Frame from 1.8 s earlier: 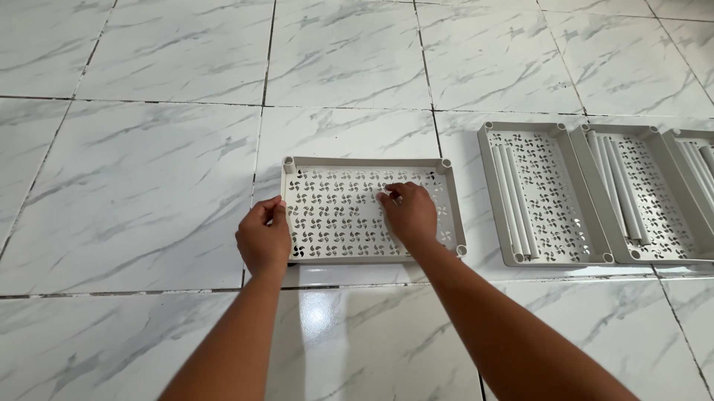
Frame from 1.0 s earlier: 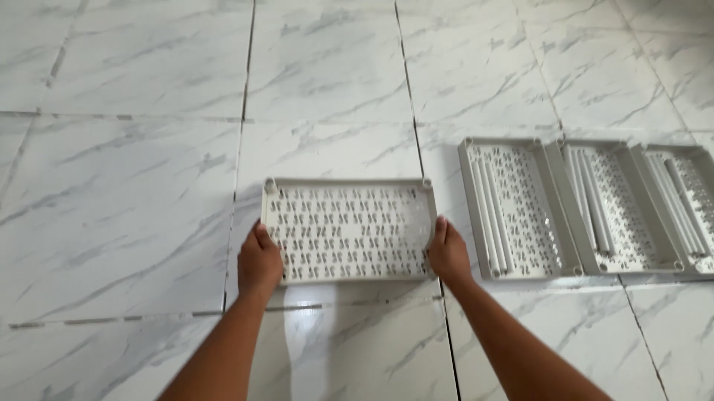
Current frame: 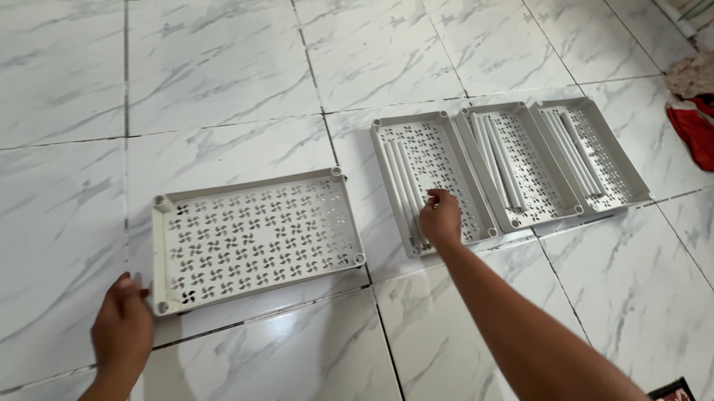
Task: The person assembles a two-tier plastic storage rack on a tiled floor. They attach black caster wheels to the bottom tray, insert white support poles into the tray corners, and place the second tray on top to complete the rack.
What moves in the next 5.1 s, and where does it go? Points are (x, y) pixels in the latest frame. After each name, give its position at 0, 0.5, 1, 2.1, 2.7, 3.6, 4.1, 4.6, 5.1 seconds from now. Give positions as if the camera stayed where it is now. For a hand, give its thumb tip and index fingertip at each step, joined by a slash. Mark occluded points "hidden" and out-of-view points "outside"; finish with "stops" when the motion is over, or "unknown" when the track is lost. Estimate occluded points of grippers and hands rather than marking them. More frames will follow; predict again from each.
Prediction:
white support pole: (414, 192) (417, 192) (424, 156) (314, 156) (130, 219) (378, 89) (339, 102) (346, 103) (334, 114)
left hand: (129, 281)/(129, 278) (138, 309)/(139, 298) (150, 320)/(143, 303) (177, 318)/(155, 305) (161, 325)/(137, 302) (161, 324)/(143, 309) (162, 319)/(147, 305) (160, 319)/(143, 307) (177, 302)/(156, 291)
right hand: (431, 197)/(431, 191) (423, 208)/(425, 210) (428, 189)/(421, 186) (326, 185)/(310, 190) (143, 258)/(145, 258) (348, 131)/(360, 113) (327, 148)/(333, 133) (327, 149)/(332, 142) (319, 151)/(328, 149)

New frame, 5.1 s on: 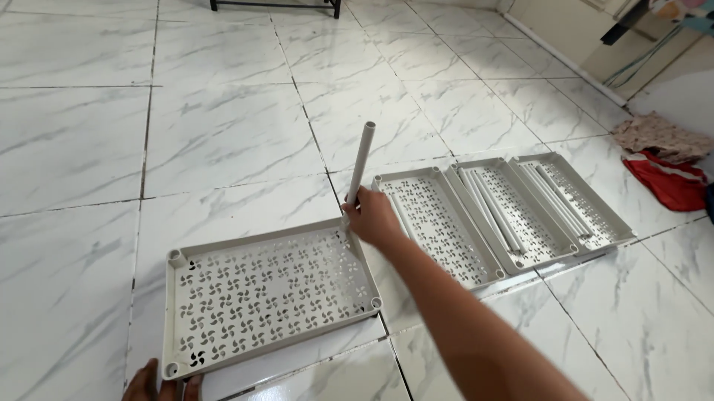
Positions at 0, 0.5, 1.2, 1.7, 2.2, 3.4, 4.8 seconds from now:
white support pole: hidden hidden (415, 234) (442, 211) (443, 252) (417, 276) (415, 277)
left hand: (191, 367)/(171, 355) (176, 369)/(158, 355) (206, 368)/(168, 351) (208, 374)/(174, 361) (202, 374)/(174, 363) (197, 374)/(177, 361) (201, 376)/(182, 365)
right hand: (343, 205)/(349, 204) (345, 205)/(348, 205) (421, 234)/(423, 234) (441, 213)/(442, 215) (420, 227)/(425, 265) (384, 263)/(388, 293) (359, 199)/(362, 190)

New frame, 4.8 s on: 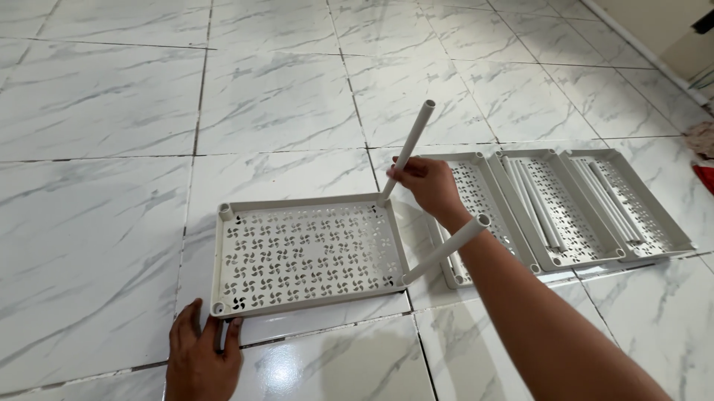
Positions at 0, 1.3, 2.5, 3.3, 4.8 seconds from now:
white support pole: hidden (528, 138) (219, 153) (216, 153) (210, 171)
right hand: (394, 175)/(397, 168) (485, 169)/(491, 172) (205, 190)/(220, 184) (206, 191)/(217, 179) (439, 246)/(446, 249)

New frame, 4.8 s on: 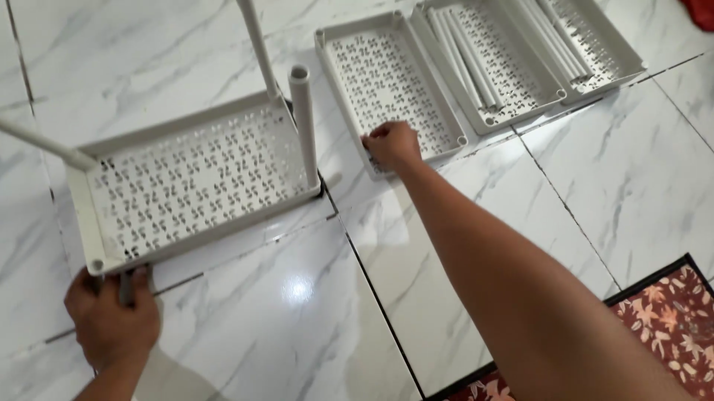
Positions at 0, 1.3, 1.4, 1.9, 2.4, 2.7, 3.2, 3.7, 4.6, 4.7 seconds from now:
white support pole: (306, 128) (306, 128) (306, 128) (306, 128) (306, 128) (306, 128) (306, 128) (311, 165) stops
white support pole: (350, 111) (462, 133) (440, 172) (141, 231) (77, 225) (55, 265) (65, 253) (43, 269) outside outside
left hand: (145, 278)/(121, 274) (143, 278)/(125, 272) (140, 283)/(119, 275) (122, 298)/(103, 288) (124, 299)/(106, 286) (123, 297)/(107, 281) (106, 294)/(50, 274) (97, 271)/(91, 262) (99, 259)/(91, 254) (101, 259)/(92, 252)
right hand: (363, 145)/(375, 147) (391, 187)/(400, 183) (367, 224)/(378, 212) (75, 296)/(82, 279) (78, 288)/(85, 273) (73, 292)/(84, 277) (172, 272)/(180, 249) (311, 193)/(322, 186) (306, 192)/(312, 181) (324, 190)/(322, 168)

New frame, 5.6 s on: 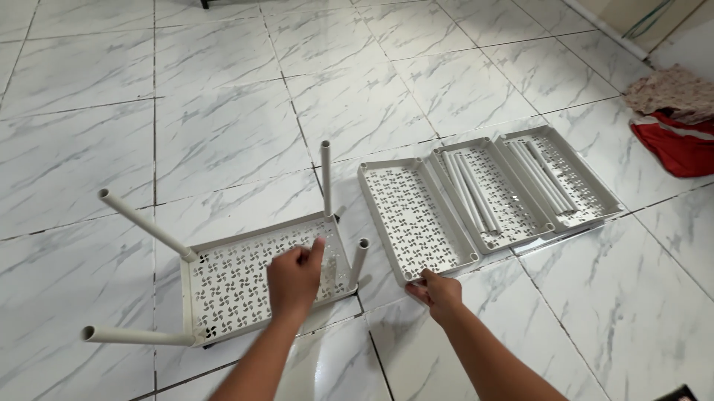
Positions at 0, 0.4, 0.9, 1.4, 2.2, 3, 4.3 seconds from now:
gray perforated plastic tray: (416, 219) (419, 210) (419, 179) (267, 191) (252, 228) (251, 234) (282, 231)
left hand: (323, 243)/(315, 272) (369, 195)/(345, 217) (347, 130)/(304, 109) (99, 212)/(117, 228) (102, 274)/(124, 278) (101, 284)/(129, 286) (128, 193)/(156, 203)
right hand: (425, 273)/(422, 277) (444, 269)/(435, 276) (492, 250)/(483, 253) (394, 186)/(392, 193) (365, 207)/(370, 218) (365, 209)/(371, 216) (356, 151)/(362, 171)

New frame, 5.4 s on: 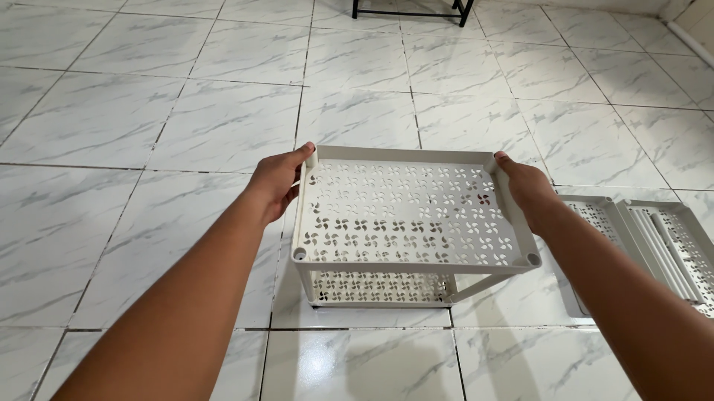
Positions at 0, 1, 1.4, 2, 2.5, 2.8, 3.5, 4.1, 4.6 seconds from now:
left hand: (311, 146)/(317, 160) (292, 233)/(308, 250) (292, 230)/(306, 243) (313, 140)/(331, 163) (307, 142)/(326, 161) (266, 194)/(300, 200) (280, 248)/(286, 281) (263, 175)/(292, 183) (301, 138)/(323, 158)
right hand: (500, 154)/(500, 175) (519, 230)/(493, 245) (521, 232)/(491, 242) (508, 158)/(484, 169) (501, 157)/(481, 169) (575, 218)/(518, 221) (535, 259)/(506, 264) (545, 179)/(495, 186) (514, 154)/(501, 165)

